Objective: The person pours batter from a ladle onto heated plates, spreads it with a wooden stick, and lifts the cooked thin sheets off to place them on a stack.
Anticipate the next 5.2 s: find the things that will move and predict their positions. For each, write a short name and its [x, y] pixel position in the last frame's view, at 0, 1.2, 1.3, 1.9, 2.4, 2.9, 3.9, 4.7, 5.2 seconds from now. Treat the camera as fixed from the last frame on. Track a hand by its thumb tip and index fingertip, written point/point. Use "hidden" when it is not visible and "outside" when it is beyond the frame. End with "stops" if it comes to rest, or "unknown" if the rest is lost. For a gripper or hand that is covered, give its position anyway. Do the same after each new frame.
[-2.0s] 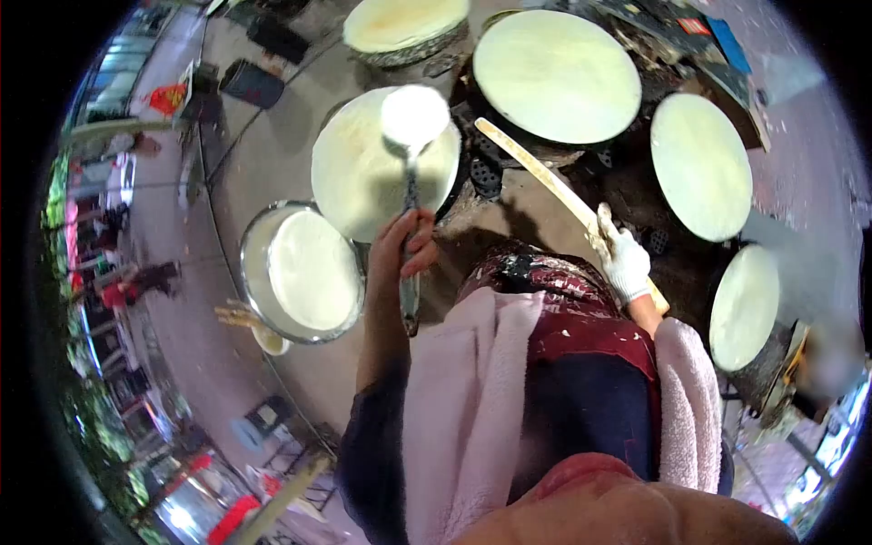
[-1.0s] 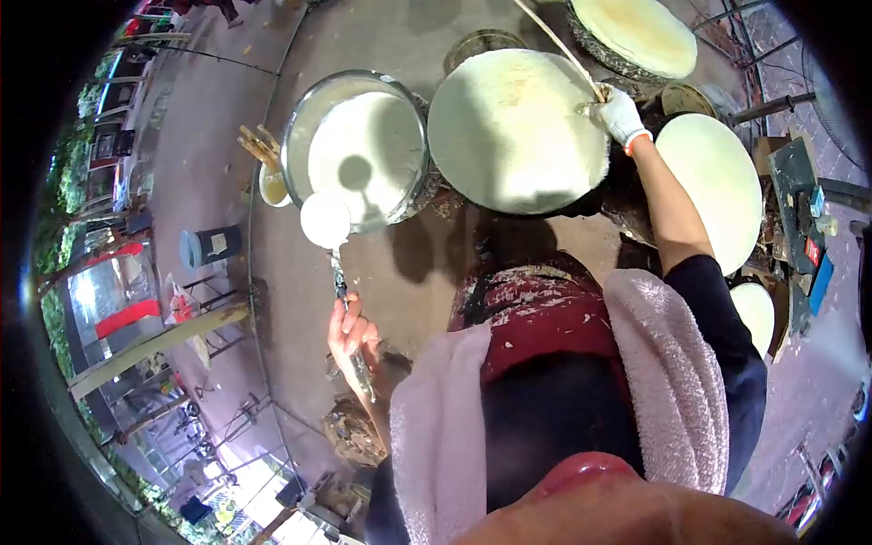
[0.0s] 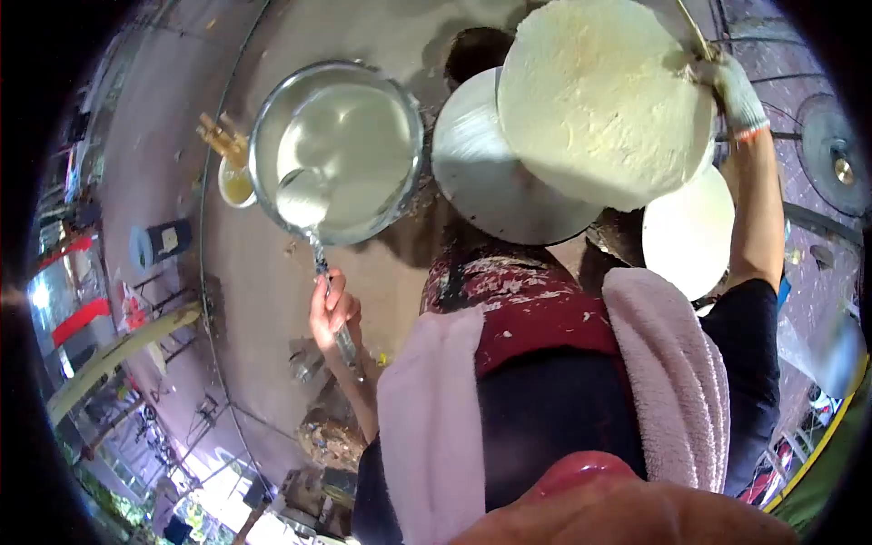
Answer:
metal ladle: [317, 249] [323, 206] [339, 198] [363, 184] [347, 247] [136, 221] [545, 135] [406, 22] outside
long wooden spreading stick: [699, 38] [586, 59] [552, 109] [445, 243] [396, 290] [368, 264] [608, 202] [562, 178] [541, 177]
thin round pancake sheet: [605, 102] [646, 59] stops
left hand: [317, 281]/[331, 272] [323, 230]/[336, 238] [338, 219]/[338, 230] [359, 198]/[350, 204] [338, 253]/[345, 264] [140, 242]/[155, 251] [540, 140]/[542, 158] [328, 115]/[396, 110] [298, 127]/[384, 133]
right hand: [693, 68]/[680, 49] [623, 122]/[635, 102] [584, 188]/[601, 165] [444, 320]/[463, 302] [411, 345]/[414, 333] [390, 337]/[403, 315] [587, 266]/[602, 252] [555, 219]/[555, 212] [552, 217]/[552, 203]

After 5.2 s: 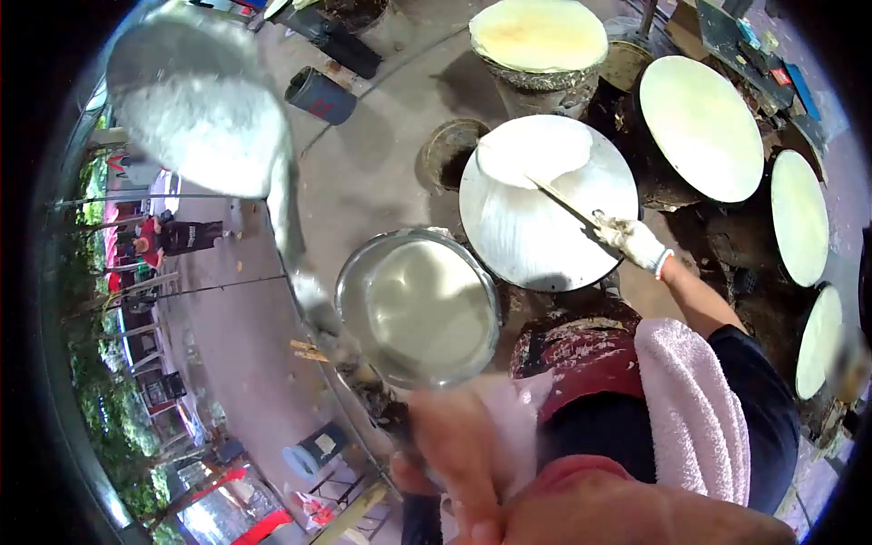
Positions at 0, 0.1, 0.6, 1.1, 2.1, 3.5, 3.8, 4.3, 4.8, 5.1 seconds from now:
metal ladle: [302, 279] [311, 251] [402, 217] [448, 291] [533, 313] [492, 377] [509, 373] [507, 363] [566, 247] [572, 173]
long wooden spreading stick: [575, 213] [577, 192] [578, 143] [562, 183] [604, 243] [615, 219] [627, 253] [580, 162] [659, 190] [678, 238]
left hand: [370, 377]/[410, 369] [385, 376]/[433, 366] [437, 299]/[461, 265] [468, 304]/[475, 307] [535, 357]/[530, 353] [522, 398]/[524, 395] [539, 392]/[542, 390] [537, 388]/[537, 386] [584, 265]/[586, 282] [581, 189]/[583, 197]
right hand: [609, 235]/[600, 223] [637, 217]/[625, 209] [625, 164]/[611, 164] [607, 179]/[593, 178] [638, 284]/[631, 293] [651, 256]/[656, 255] [656, 276]/[656, 259] [622, 193]/[615, 162] [685, 227]/[676, 219] [691, 272]/[684, 259]

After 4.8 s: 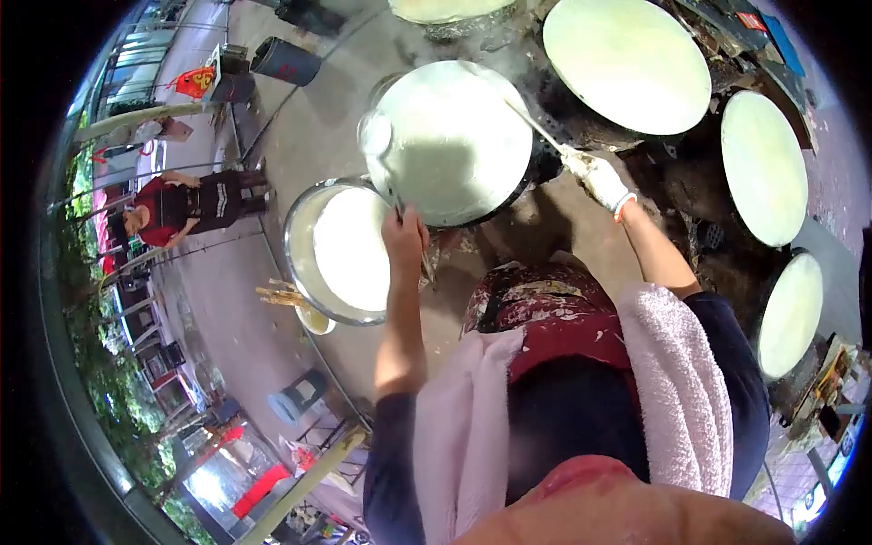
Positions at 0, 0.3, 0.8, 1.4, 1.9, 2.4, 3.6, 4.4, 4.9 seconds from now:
metal ladle: [392, 191] [425, 124] [414, 182] [370, 178] [581, 368] [626, 518] [683, 518] [680, 524] [687, 527]
long wooden spreading stick: [538, 129] [556, 176] [459, 210] [493, 244] [578, 419] [589, 503] [563, 486] [638, 499] outside
thin round pancake sheet: hidden hidden [603, 490] [603, 490] [603, 490] [603, 490] [603, 490] [607, 505] outside
left hand: [413, 205]/[417, 220] [436, 138]/[437, 145] [429, 194]/[432, 200] [378, 220]/[387, 221] [561, 354]/[557, 368] [620, 512]/[613, 519] [690, 511]/[679, 517] [683, 520]/[672, 525] [691, 521]/[681, 529]
right hand: [570, 166]/[565, 158] [570, 212]/[567, 199] [471, 244]/[472, 233] [508, 285]/[519, 268] [541, 432]/[553, 437] [557, 505]/[563, 508] [529, 481]/[537, 491] [619, 506]/[628, 509] outside

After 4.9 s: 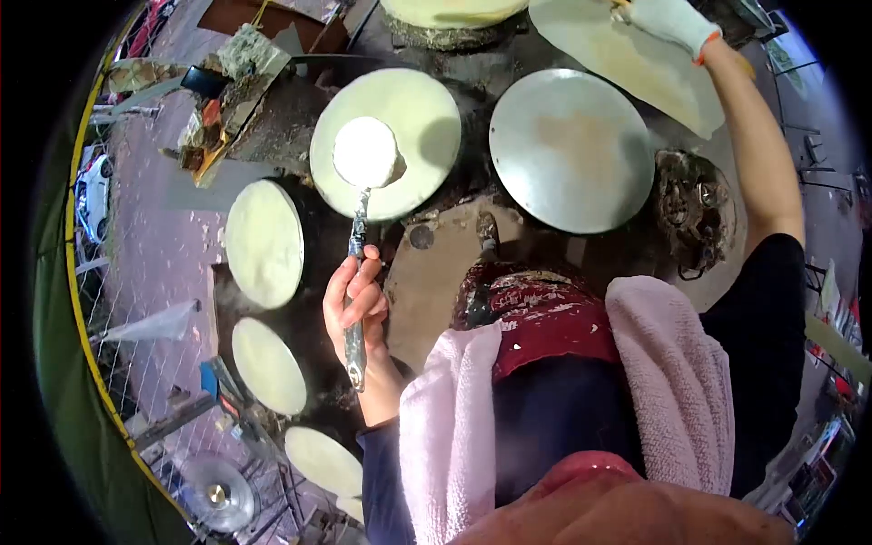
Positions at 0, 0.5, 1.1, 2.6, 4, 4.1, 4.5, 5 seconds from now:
metal ladle: [360, 225] [293, 137] [295, 93] [508, 135] [474, 236] [473, 245] [465, 204] [497, 215]
long wooden spreading stick: [634, 11] outside outside [612, 171] [585, 150] [581, 168] [579, 168] [586, 179]
thin round pancake sheet: [629, 61] outside outside [668, 38] stops
left hand: [345, 261]/[368, 249] [286, 164]/[304, 156] [286, 123]/[302, 116] [520, 171]/[517, 175] [495, 263]/[496, 275] [493, 272]/[494, 284] [479, 232]/[472, 241] [496, 254]/[484, 252]
right hand: [619, 10]/outside outside outside [614, 217]/[617, 213] [631, 190]/[621, 178] [631, 203]/[620, 191] [636, 189]/[623, 180] [638, 198]/[625, 190]

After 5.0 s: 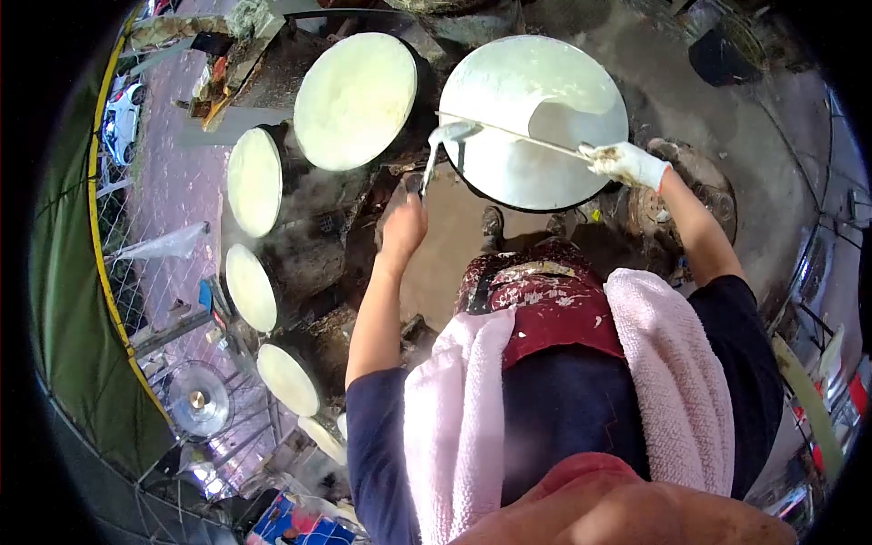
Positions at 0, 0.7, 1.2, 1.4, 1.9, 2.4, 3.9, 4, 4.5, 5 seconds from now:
metal ladle: [429, 170] [332, 214] [329, 248] [346, 252] [392, 260] [399, 263] [513, 156] [501, 172] [436, 203] [300, 292]
long wooden spreading stick: [534, 140] [459, 170] [480, 182] [569, 168] [601, 170] [586, 76] [557, 170] [547, 170] [605, 194] [442, 227]
left hand: [421, 208]/[412, 205] [346, 255]/[346, 252] [347, 279]/[351, 282] [366, 279]/[368, 286] [412, 289]/[415, 291] [420, 294]/[421, 297] [517, 175]/[518, 183] [511, 184]/[512, 188] [424, 241]/[439, 247] [300, 308]/[309, 307]
right hand: [595, 168]/[584, 159] [456, 190]/[464, 194] [503, 230]/[514, 231] [565, 212]/[575, 219] [606, 202]/[604, 208] [625, 117]/[637, 102] [553, 243]/[553, 231] [555, 239]/[559, 226] [600, 221]/[599, 211] [483, 274]/[488, 253]

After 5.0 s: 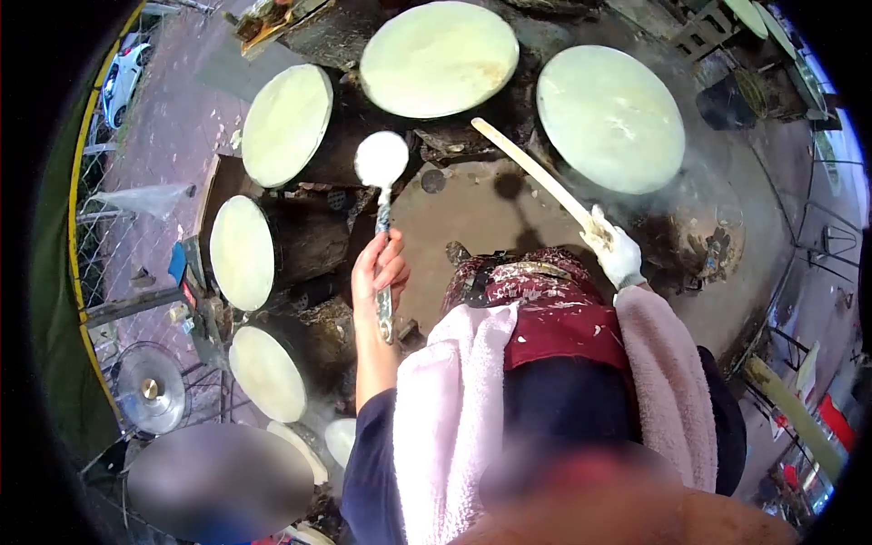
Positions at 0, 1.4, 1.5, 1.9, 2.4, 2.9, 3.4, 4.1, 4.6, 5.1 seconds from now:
metal ladle: [384, 211] [265, 229] [264, 226] [242, 230] [225, 216] [241, 183] [274, 179] [367, 430] [483, 464] [490, 452]
long wooden spreading stick: [549, 183] [462, 150] [436, 133] [330, 94] [343, 23] outside outside [443, 33] [426, 411] [459, 421]
thin round pancake sheet: [439, 59] [439, 59] [439, 59] [435, 59] [440, 46] outside outside outside outside hidden
left hand: [377, 234]/[393, 235] [264, 252]/[273, 243] [262, 252]/[270, 243] [244, 255]/[253, 245] [225, 234]/[230, 225] [241, 207]/[247, 193] [269, 212]/[282, 195] [387, 440]/[381, 432] [501, 466]/[502, 464] [495, 450]/[504, 446]
right hand: [590, 234]/[592, 216] [499, 188]/[505, 174] [468, 171]/[477, 149] [372, 128]/[375, 78] [391, 35]/[391, 21] unknown

